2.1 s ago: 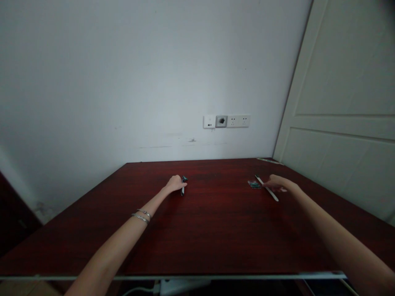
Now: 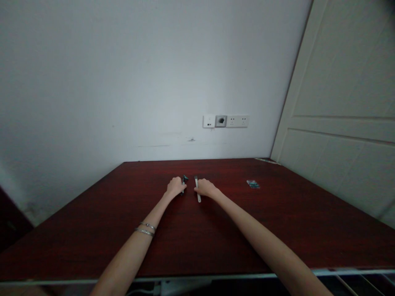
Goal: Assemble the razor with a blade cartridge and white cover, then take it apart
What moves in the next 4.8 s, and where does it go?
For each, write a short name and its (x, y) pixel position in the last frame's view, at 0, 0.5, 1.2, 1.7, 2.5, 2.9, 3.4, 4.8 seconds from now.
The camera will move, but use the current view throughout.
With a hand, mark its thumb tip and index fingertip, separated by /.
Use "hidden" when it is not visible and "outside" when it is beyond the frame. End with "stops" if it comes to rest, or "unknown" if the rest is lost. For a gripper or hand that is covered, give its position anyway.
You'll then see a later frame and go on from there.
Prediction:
black and silver razor handle: (183, 187) (185, 186) (185, 187) (185, 187) (185, 187) (185, 187) (185, 186) (202, 173)
clear case with teal blade cartridge: (253, 184) (253, 184) (253, 184) (253, 183) (206, 183) stops
black and green razor cartridge: (186, 178) (186, 177) (187, 177) (187, 177) (187, 177) (187, 177) (187, 177) (201, 164)
left hand: (185, 186)/(182, 186) (186, 186)/(183, 188) (181, 180)/(178, 186) (179, 181)/(177, 186) (181, 182)/(180, 186) (182, 182)/(181, 186) (186, 184)/(182, 189) (199, 179)/(196, 186)
right hand: (195, 190)/(198, 187) (212, 183)/(214, 182) (255, 188)/(252, 172) (257, 186)/(251, 173) (208, 187)/(205, 174) (208, 188)/(206, 176) (209, 186)/(208, 175) (201, 175)/(199, 175)

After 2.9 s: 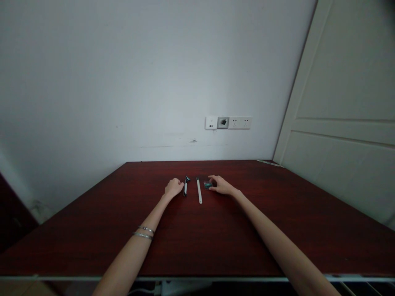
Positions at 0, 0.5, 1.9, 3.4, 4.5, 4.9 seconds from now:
black and silver razor handle: (186, 188) (186, 187) (203, 175) (204, 187) (206, 187) (207, 184)
black and green razor cartridge: (188, 178) (188, 178) (203, 165) (199, 174) (198, 181) (185, 182)
left hand: (183, 183)/(182, 187) (187, 185)/(183, 190) (200, 181)/(198, 187) (191, 167)/(204, 169) (193, 170)/(205, 171) (179, 170)/(191, 173)
right hand: (210, 189)/(207, 178) (210, 188)/(209, 177) (202, 176)/(200, 176) (201, 175)/(201, 183) (202, 175)/(202, 185) (204, 173)/(203, 183)

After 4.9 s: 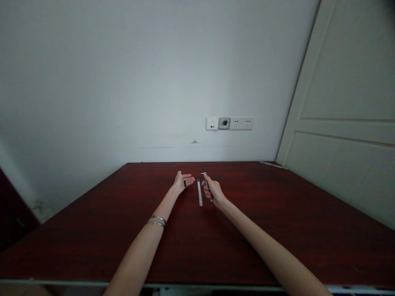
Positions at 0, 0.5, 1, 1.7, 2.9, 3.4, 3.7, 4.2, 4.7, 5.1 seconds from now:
black and silver razor handle: (207, 186) (207, 187) (207, 186) (209, 175) (196, 169) (196, 169) (196, 170) (195, 175) (199, 181) (198, 180)
white toothbrush: (199, 192) (199, 192) (199, 192) (199, 192) (199, 192) (200, 193) (207, 187) (219, 175) (216, 174) (216, 174)
left hand: (180, 171)/(191, 174) (178, 172)/(189, 177) (179, 170)/(188, 177) (195, 174)/(196, 173) (199, 173)/(199, 170) (199, 173)/(199, 170) (199, 173)/(199, 170) (199, 179)/(197, 176) (200, 185)/(202, 180) (199, 184)/(201, 180)
right hand: (205, 174)/(204, 185) (204, 175)/(203, 185) (205, 175)/(202, 184) (208, 173)/(206, 174) (198, 190)/(203, 191) (199, 193)/(202, 190) unknown

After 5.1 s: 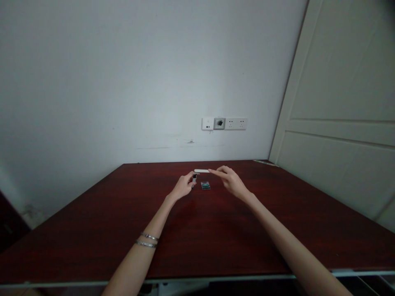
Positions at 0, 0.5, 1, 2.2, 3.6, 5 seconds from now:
right hand: (224, 177)/(211, 169) (222, 178)/(208, 172) (221, 177)/(207, 172) (222, 177)/(210, 171) (224, 174)/(210, 169) (213, 171)/(205, 165)

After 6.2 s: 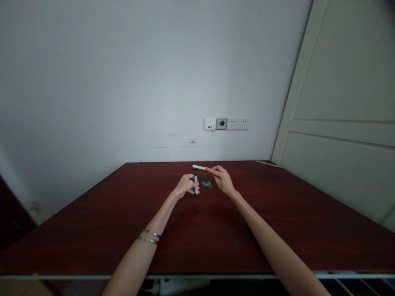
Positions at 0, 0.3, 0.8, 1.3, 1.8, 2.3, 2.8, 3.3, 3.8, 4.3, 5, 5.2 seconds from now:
black and silver razor handle: (196, 182) (196, 181) (197, 181) (197, 182) (197, 182) (197, 181) (196, 176) (196, 177) (195, 178) (194, 177) (194, 176) (194, 174)
white toothbrush: (207, 169) (213, 168) (208, 169) (209, 168) (209, 169) (210, 169) (211, 165) (208, 170) (207, 171) (206, 174) (209, 170) (216, 166)
left hand: (199, 184)/(198, 182) (199, 184)/(199, 181) (199, 185)/(199, 182) (199, 185)/(199, 182) (198, 185)/(199, 183) (199, 185)/(199, 182) (200, 180)/(200, 175) stops

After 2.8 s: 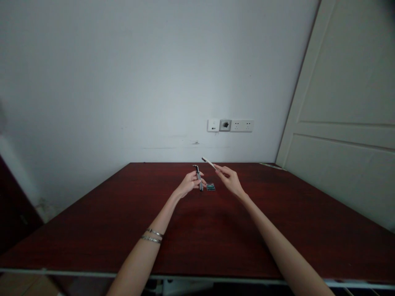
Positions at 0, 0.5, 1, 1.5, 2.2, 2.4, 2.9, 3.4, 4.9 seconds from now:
white toothbrush: (215, 167) (211, 171) (210, 173) (209, 176) (212, 172) (219, 168) (216, 171) (215, 173) (219, 175)
right hand: (218, 172)/(213, 165) (215, 177)/(209, 170) (214, 178)/(208, 171) (214, 179)/(208, 173) (217, 177)/(212, 170) (221, 172)/(217, 166) (221, 178)/(213, 173) (219, 179)/(212, 175) (219, 179)/(215, 174)

